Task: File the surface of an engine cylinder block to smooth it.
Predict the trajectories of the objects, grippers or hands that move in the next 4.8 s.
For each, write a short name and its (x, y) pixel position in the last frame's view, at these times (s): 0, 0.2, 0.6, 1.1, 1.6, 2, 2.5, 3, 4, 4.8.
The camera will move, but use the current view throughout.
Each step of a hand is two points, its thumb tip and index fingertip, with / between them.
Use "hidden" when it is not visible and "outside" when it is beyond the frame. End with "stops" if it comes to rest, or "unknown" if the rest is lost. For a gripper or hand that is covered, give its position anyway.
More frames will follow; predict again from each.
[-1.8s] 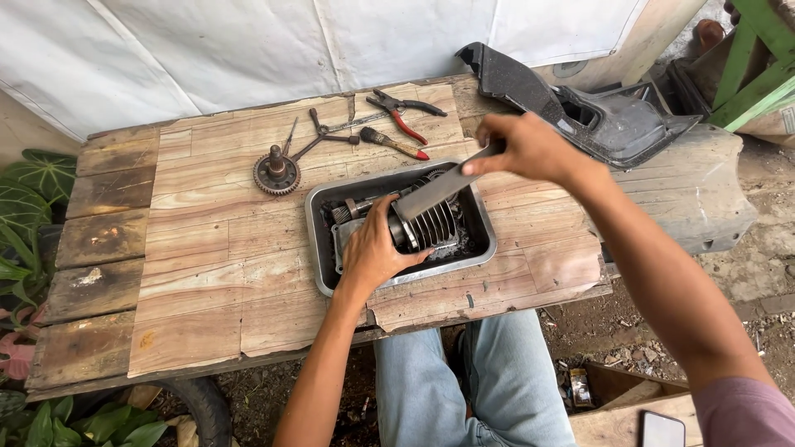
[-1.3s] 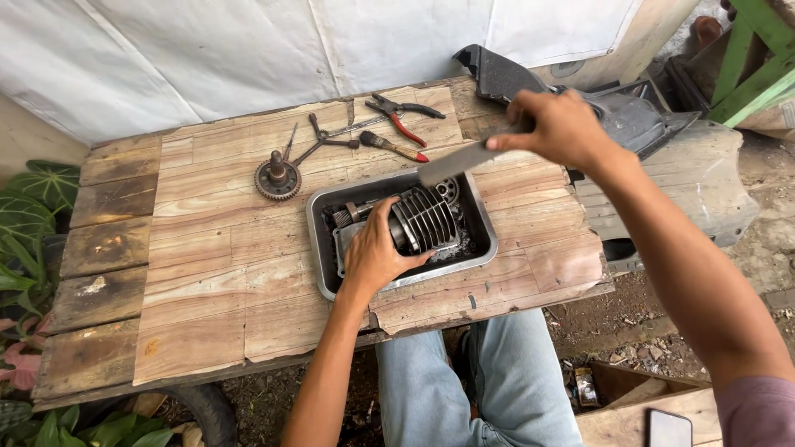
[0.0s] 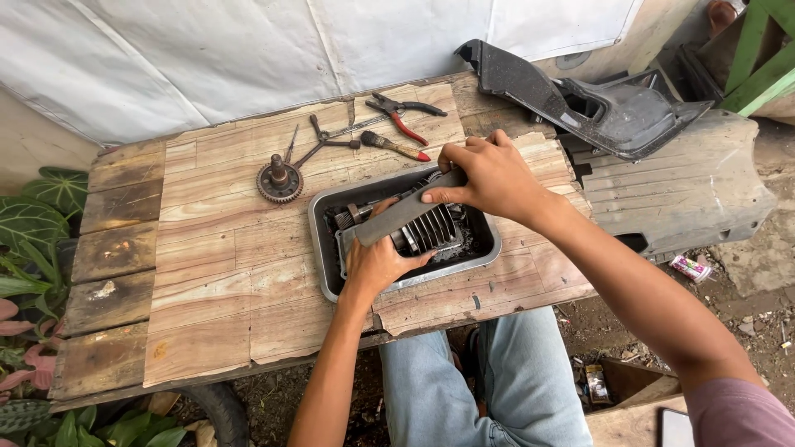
flat gray metal file: (410, 207) (457, 186) (422, 214) (413, 213) (458, 177) (434, 223) (446, 229) (460, 214) (434, 231) (452, 224)
right hand: (427, 200)/(449, 171) (477, 179)/(501, 156) (441, 207)/(465, 186) (428, 207)/(454, 177) (490, 177)/(498, 171) (469, 263)/(460, 244) (448, 279)/(462, 237) (463, 263)/(476, 219) (442, 278)/(448, 233) (457, 270)/(467, 228)

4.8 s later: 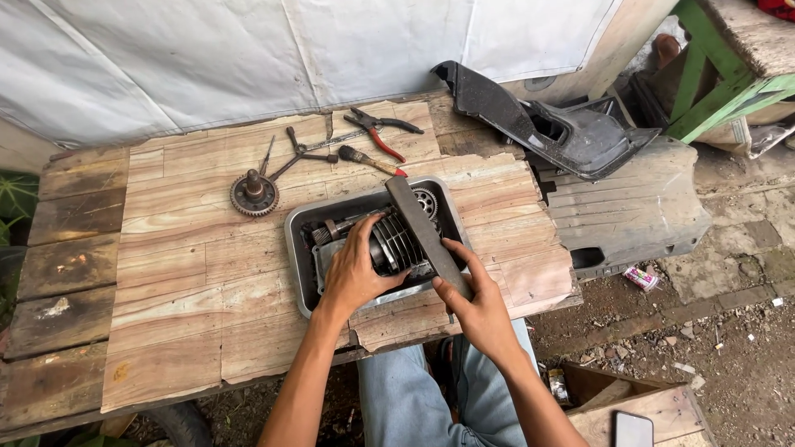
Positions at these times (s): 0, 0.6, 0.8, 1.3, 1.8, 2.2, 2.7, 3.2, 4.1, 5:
flat gray metal file: (429, 238) (432, 259) (422, 234) (427, 252) (438, 272) (450, 263) (430, 242) (424, 224) (422, 228) (425, 233)
left hand: (412, 273)/(375, 213) (415, 283)/(375, 214) (412, 270)/(376, 214) (411, 274)/(376, 215) (409, 270)/(372, 212) (412, 275)/(374, 211) (421, 270)/(372, 213) (411, 268)/(374, 204) (413, 255)/(370, 208) (413, 255)/(368, 210)
right hand: (434, 284)/(443, 243) (437, 310)/(449, 269) (422, 278)/(431, 236) (429, 297)/(437, 254) (447, 320)/(453, 279) (452, 315)/(464, 272) (436, 283)/(444, 247) (434, 266)/(437, 220) (426, 275)/(432, 231) (434, 282)/(436, 235)

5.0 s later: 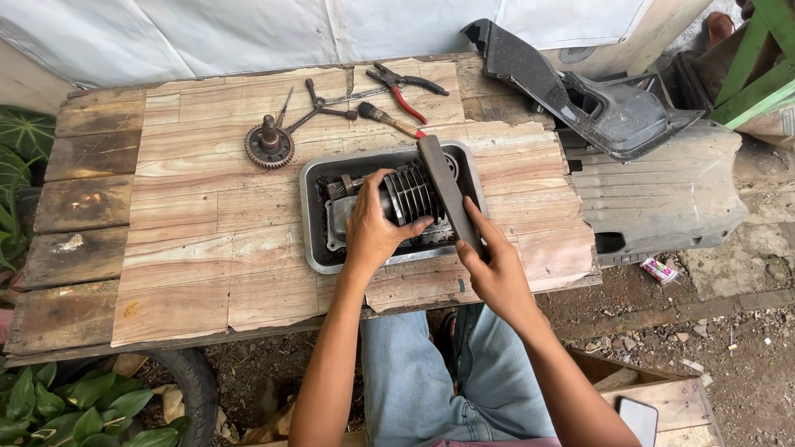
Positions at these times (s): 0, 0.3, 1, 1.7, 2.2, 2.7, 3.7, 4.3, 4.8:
flat gray metal file: (451, 197) (440, 186) (447, 202) (438, 206) (443, 218) (441, 202) (491, 211) (455, 241) (442, 198)
left hand: (435, 220)/(390, 171) (434, 218)/(390, 169) (435, 223)/(394, 172) (436, 226)/(393, 171) (434, 227)/(392, 172) (434, 227)/(394, 173) (434, 227)/(402, 188) (435, 228)/(394, 170) (435, 226)/(398, 169)
right hand: (456, 249)/(462, 200) (445, 236)/(454, 187) (448, 250)/(460, 203) (443, 254)/(452, 208) (447, 270)/(457, 224) (446, 250)/(454, 204) (486, 267)/(506, 217) (456, 287)/(468, 239) (447, 247)/(456, 202)

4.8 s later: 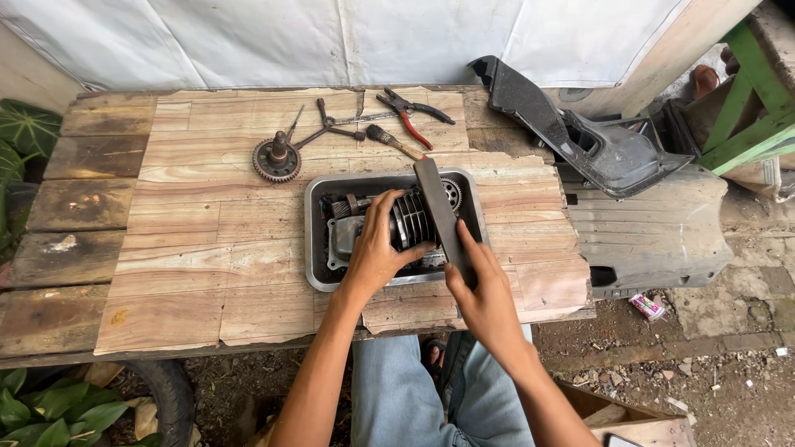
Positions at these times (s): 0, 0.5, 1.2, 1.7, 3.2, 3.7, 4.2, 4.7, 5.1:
flat gray metal file: (443, 220) (438, 195) (445, 213) (449, 213) (442, 218) (427, 177) (439, 186) (453, 245) (442, 201)
left hand: (436, 246)/(401, 189) (438, 245)/(403, 189) (421, 254)/(403, 193) (414, 249)/(400, 189) (425, 241)/(396, 178) stops
right hand: (446, 268)/(457, 224) (440, 241)/(449, 197) (449, 262)/(459, 214) (449, 261)/(460, 213) (442, 269)/(455, 221) (429, 221)/(438, 178) (438, 233)/(452, 193) (450, 282)/(466, 242) (440, 246)/(455, 205)

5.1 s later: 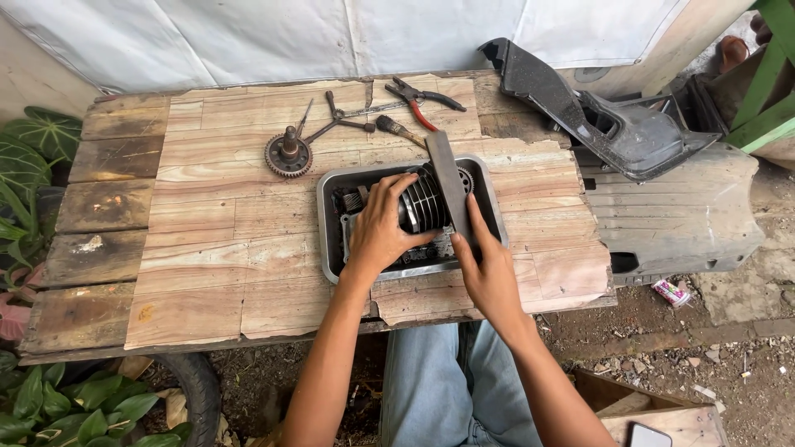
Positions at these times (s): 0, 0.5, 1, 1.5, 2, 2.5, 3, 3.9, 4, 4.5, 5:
flat gray metal file: (452, 191) (466, 193) (451, 218) (458, 236) (456, 224) (452, 204) (470, 183) (451, 186) (456, 202) (455, 202) (463, 220)
right hand: (452, 237)/(466, 195) (460, 241)/(478, 201) (451, 258)/(467, 216) (459, 281)/(476, 237) (457, 266)/(469, 223) (453, 246)/(463, 203) (471, 228)/(479, 185) (452, 224)/(461, 183) (459, 240)/(468, 199) (461, 241)/(468, 200) (471, 261)/(475, 219)

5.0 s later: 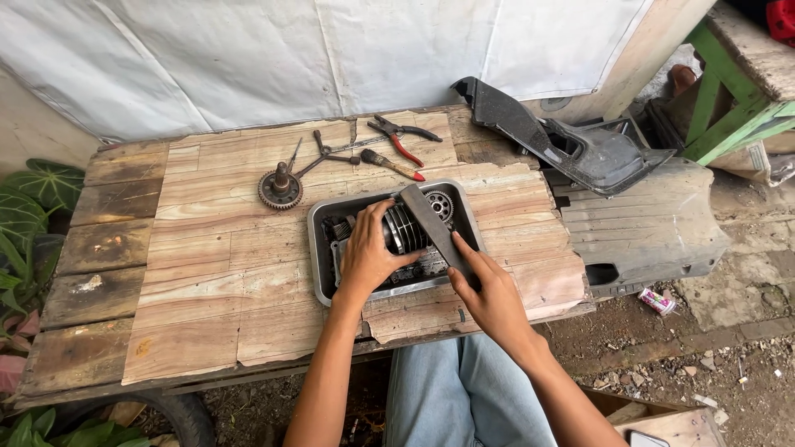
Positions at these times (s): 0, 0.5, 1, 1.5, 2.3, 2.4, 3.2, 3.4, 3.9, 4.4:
flat gray metal file: (439, 236) (436, 232) (443, 248) (426, 227) (432, 232) (425, 214) (431, 222) (445, 235) (431, 233) (426, 216)
right hand: (449, 273)/(449, 234) (446, 268)/(447, 229) (451, 286)/(458, 247) (433, 268)/(436, 225) (442, 271)/(443, 229) (434, 253)/(436, 211) (440, 261)/(443, 220) (454, 273)/(455, 231) (436, 272)/(442, 233) (431, 251)/(436, 215)

